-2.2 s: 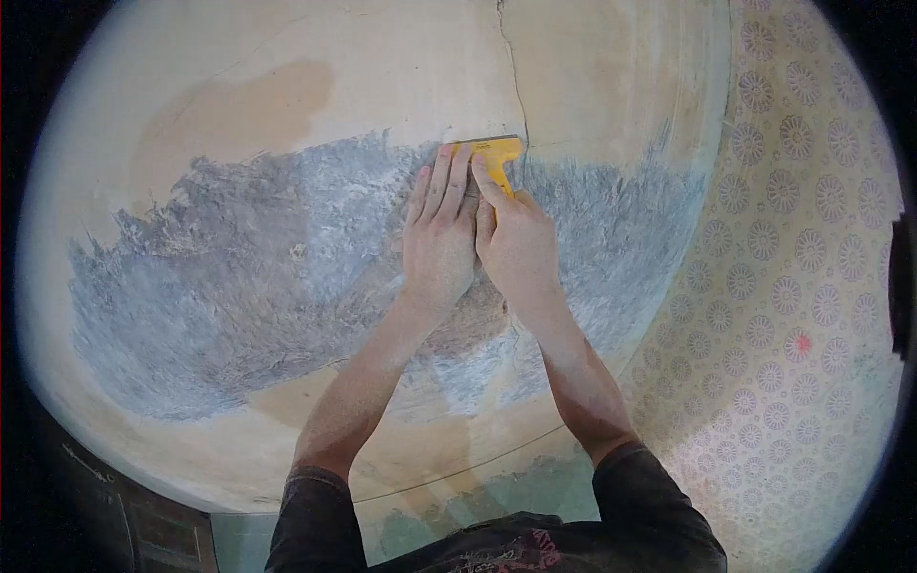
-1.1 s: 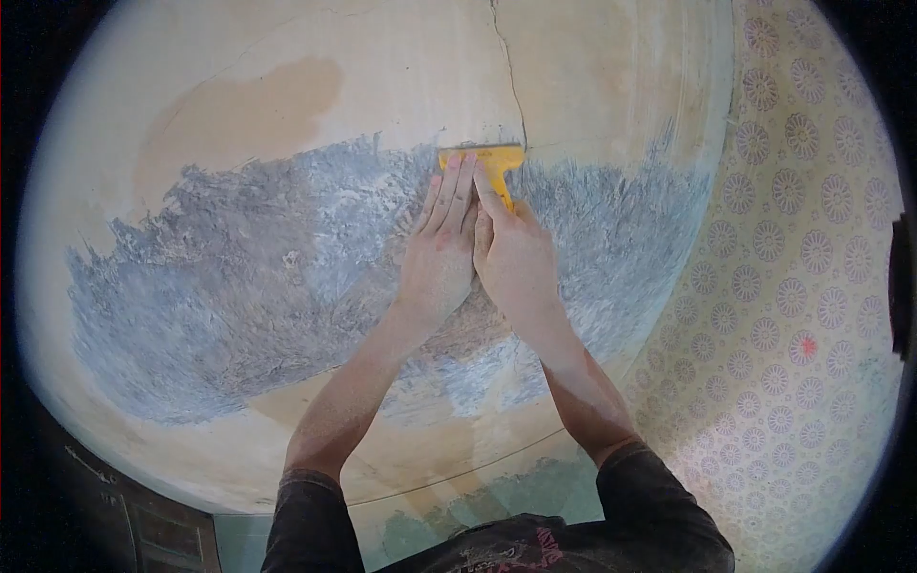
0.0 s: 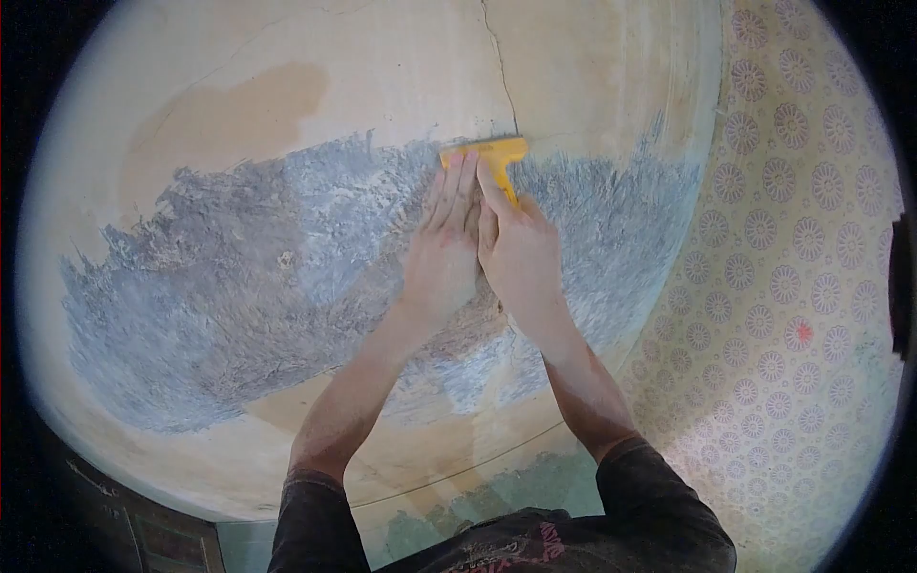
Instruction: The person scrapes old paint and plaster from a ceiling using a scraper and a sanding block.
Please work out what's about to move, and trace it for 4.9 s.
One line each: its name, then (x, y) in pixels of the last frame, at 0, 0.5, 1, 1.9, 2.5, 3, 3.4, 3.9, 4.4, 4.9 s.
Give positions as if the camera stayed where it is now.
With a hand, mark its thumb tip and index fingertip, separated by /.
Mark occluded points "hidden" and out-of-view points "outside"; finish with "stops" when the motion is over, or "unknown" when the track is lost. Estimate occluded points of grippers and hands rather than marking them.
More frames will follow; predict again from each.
yellow hand scraper: (499, 160) (498, 157) (501, 155) (527, 159) (534, 160) (538, 146) (536, 153) (538, 155) (539, 151) (535, 139)
left hand: (481, 224)/(480, 175) (482, 217)/(478, 169) (488, 217)/(484, 166) (512, 218)/(511, 166) (516, 215)/(516, 165) (517, 207)/(520, 152) (519, 217)/(521, 170) (526, 214)/(522, 163) (524, 206)/(520, 157) (519, 198)/(514, 150)
right hand: (483, 208)/(486, 162) (485, 206)/(486, 162) (495, 200)/(493, 159) (519, 199)/(518, 159) (522, 197)/(521, 158) (527, 188)/(527, 148) (526, 200)/(525, 159) (528, 194)/(526, 156) (526, 193)/(526, 153) (524, 187)/(525, 146)

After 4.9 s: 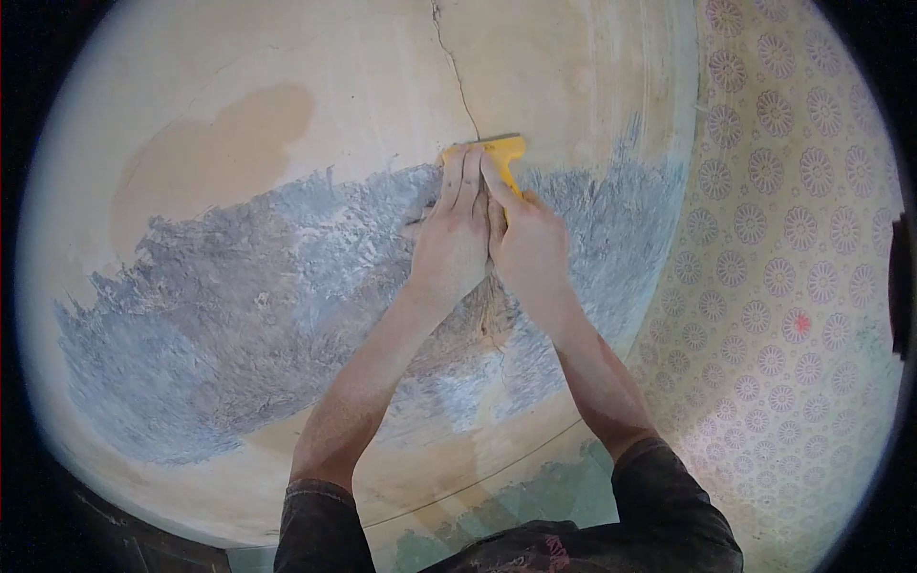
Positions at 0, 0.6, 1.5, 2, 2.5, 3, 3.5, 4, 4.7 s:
yellow hand scraper: (500, 159) (478, 162) (482, 181) (465, 176) (447, 180) (444, 196) (444, 202) (432, 185) (418, 206)
left hand: (488, 222)/(479, 173) (468, 231)/(459, 182) (472, 244)/(463, 195) (454, 239)/(448, 188) (439, 241)/(429, 196) (437, 249)/(426, 206) (438, 249)/(432, 208) (424, 241)/(417, 196) (416, 251)/(406, 204)
right hand: (491, 211)/(489, 168) (472, 215)/(465, 172) (474, 228)/(469, 183) (455, 228)/(454, 185) (445, 235)/(434, 194) (438, 247)/(430, 203) (437, 242)/(431, 200) (423, 236)/(421, 191) (410, 248)/(406, 199)

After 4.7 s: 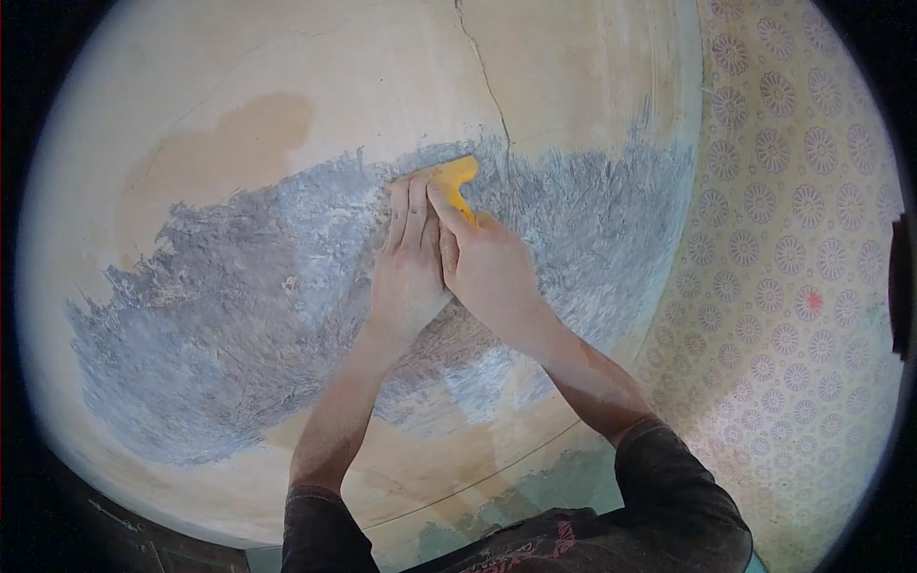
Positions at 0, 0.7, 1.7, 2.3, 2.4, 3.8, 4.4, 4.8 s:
yellow hand scraper: (450, 183) (443, 175) (436, 167) (508, 445) (516, 459) (477, 545) (467, 515) (454, 457)
left hand: (448, 228)/(438, 182) (442, 224)/(432, 182) (432, 225)/(418, 177) (474, 468)/(472, 451) (472, 491)/(471, 481) (470, 555)/(469, 553) (463, 527)/(462, 526) (446, 469)/(448, 473)
right hand: (443, 225)/(439, 177) (440, 225)/(432, 183) (430, 221)/(422, 180) (511, 453)/(513, 440) (520, 474)/(524, 480) (477, 552)/(475, 555) (468, 520)/(478, 534) (465, 470)/(457, 480)

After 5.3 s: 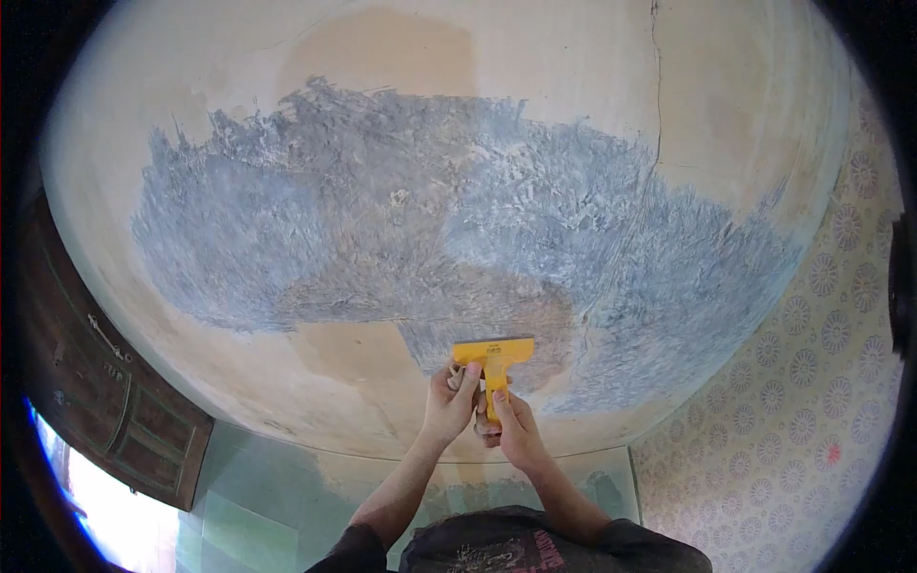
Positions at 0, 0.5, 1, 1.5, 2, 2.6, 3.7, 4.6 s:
yellow hand scraper: (496, 365) (545, 236) (548, 196) (552, 194) (554, 189) (553, 191) (564, 189) (522, 189)
left hand: (475, 362)/(485, 368) (523, 229)/(526, 265) (530, 178)/(542, 219) (536, 180)/(541, 216) (535, 179)/(540, 216) (533, 178)/(538, 217) (536, 175)/(543, 217) (492, 178)/(509, 219)
right hand: (502, 390)/(484, 409) (547, 267)/(517, 286) (547, 224)/(519, 244) (550, 222)/(525, 243) (555, 217)/(533, 242) (558, 219)/(535, 243) (566, 212)/(545, 237) (522, 215)/(505, 243)

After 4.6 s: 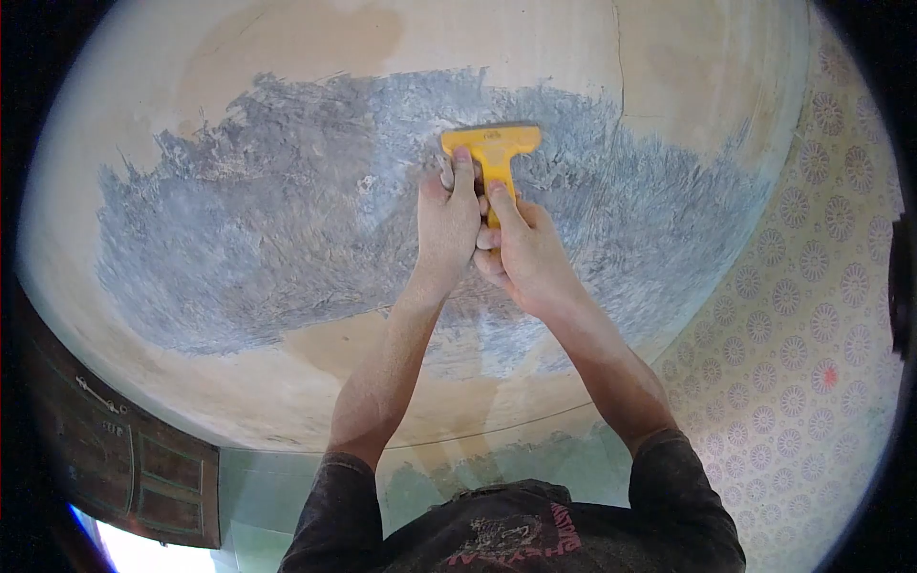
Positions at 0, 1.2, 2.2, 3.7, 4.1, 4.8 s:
yellow hand scraper: (494, 158) (491, 132) (533, 115) (546, 120) (545, 120) (540, 98)
left hand: (461, 150)/(483, 189) (460, 136)/(488, 168) (500, 104)/(514, 147) (515, 110)/(532, 152) (510, 110)/(525, 147) (506, 94)/(524, 135)
right hand: (498, 183)/(486, 214) (499, 161)/(489, 193) (535, 136)/(520, 168) (552, 143)/(542, 173) (548, 144)/(538, 173) (545, 121)/(535, 153)

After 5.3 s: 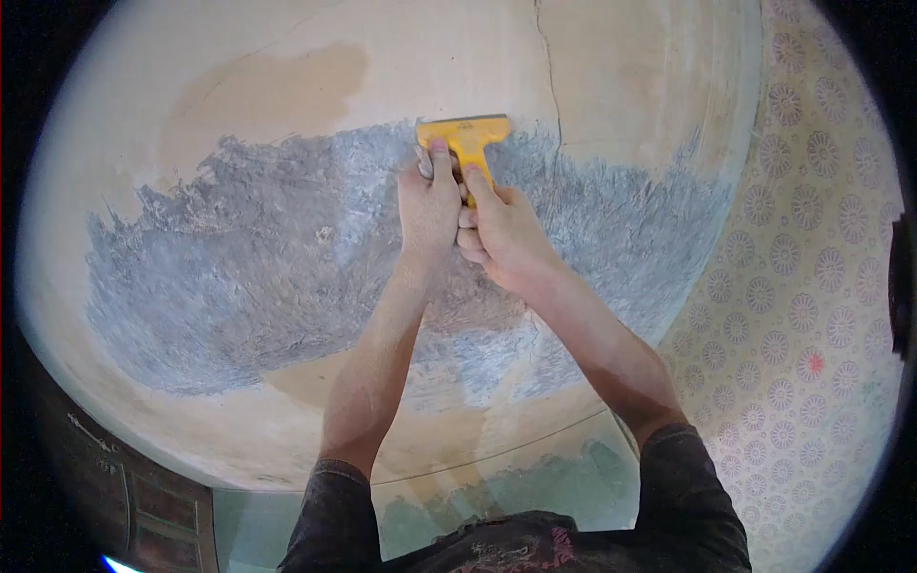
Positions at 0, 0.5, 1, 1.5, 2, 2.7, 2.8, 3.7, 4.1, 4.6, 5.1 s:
yellow hand scraper: (468, 146) (480, 319) (456, 469) (473, 426) (589, 190) (599, 157) stops
left hand: (439, 143)/(460, 179) (462, 314)/(469, 343) (441, 474)/(453, 484) (456, 426)/(478, 433) (580, 191)/(577, 221) (583, 149)/(587, 186) (582, 150)/(585, 185) (577, 152)/(592, 179) (575, 147)/(591, 176) (573, 151)/(587, 181) (575, 151)/(589, 184)
right hand: (473, 167)/(465, 200) (481, 336)/(476, 363) (463, 483)/(463, 501) (484, 447)/(476, 463) (609, 210)/(586, 240) (614, 174)/(599, 199) stops

